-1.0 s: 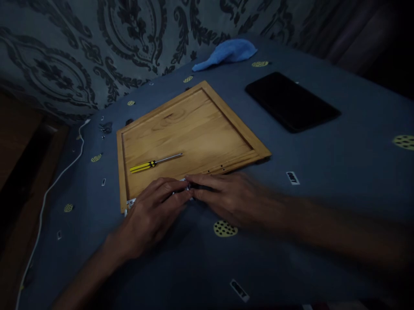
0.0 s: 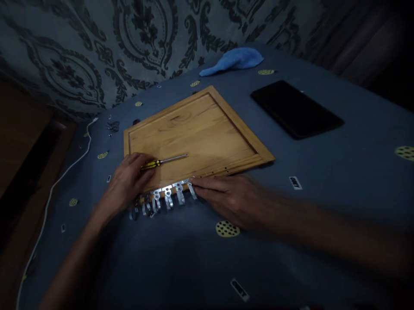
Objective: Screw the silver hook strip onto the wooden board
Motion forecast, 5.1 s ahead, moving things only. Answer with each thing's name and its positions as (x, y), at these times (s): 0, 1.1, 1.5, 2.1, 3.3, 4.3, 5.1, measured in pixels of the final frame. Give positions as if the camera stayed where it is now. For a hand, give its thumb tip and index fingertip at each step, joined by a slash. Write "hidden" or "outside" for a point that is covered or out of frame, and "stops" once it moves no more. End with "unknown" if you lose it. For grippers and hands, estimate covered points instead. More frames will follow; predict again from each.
yellow and black screwdriver: (159, 163) (155, 175) (159, 176) (165, 176) (175, 168) (180, 168) (180, 172)
left hand: (154, 167)/(156, 160) (145, 169)/(138, 155) (149, 170)/(143, 156) (157, 176)/(159, 151) (171, 171)/(170, 133) (169, 173)/(168, 130) (172, 174)/(168, 135)

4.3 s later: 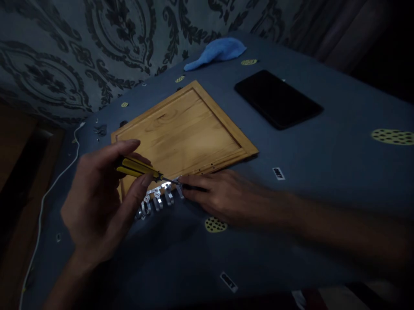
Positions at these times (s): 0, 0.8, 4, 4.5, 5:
right hand: (199, 196)/(179, 194) (199, 196)/(177, 194) (197, 202)/(181, 192) (198, 205)/(181, 194) (198, 196)/(176, 191)

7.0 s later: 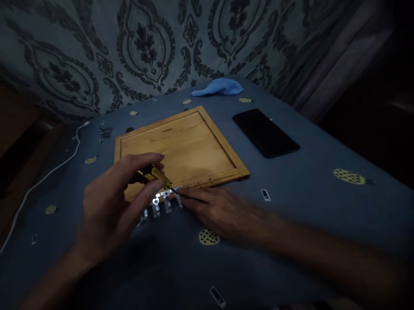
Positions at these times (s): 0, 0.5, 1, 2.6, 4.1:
yellow and black screwdriver: (164, 179) (167, 179) (171, 176) (174, 177) (178, 180)
left hand: (161, 179)/(163, 157) (164, 179)/(170, 155) (166, 175)/(171, 152) (164, 176)/(169, 152) (173, 180)/(180, 158)

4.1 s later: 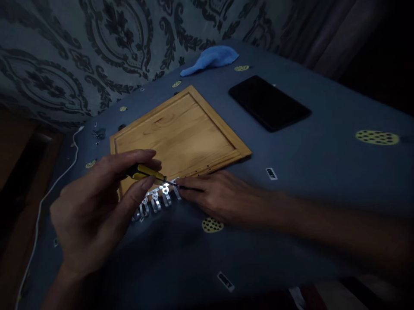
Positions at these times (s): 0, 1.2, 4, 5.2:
yellow and black screwdriver: (157, 176) hidden hidden (123, 158)
left hand: (153, 176)/(154, 152) (159, 121)/(171, 141) (155, 164)/(173, 175) (110, 131)/(113, 137)

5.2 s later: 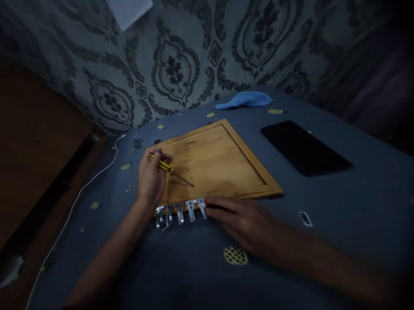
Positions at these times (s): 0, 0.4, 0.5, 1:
yellow and black screwdriver: (171, 171) (175, 171) (187, 171) (216, 165)
left hand: (161, 147)/(160, 151) (173, 154)/(171, 149) (178, 158)/(174, 149) (138, 143)/(135, 141)

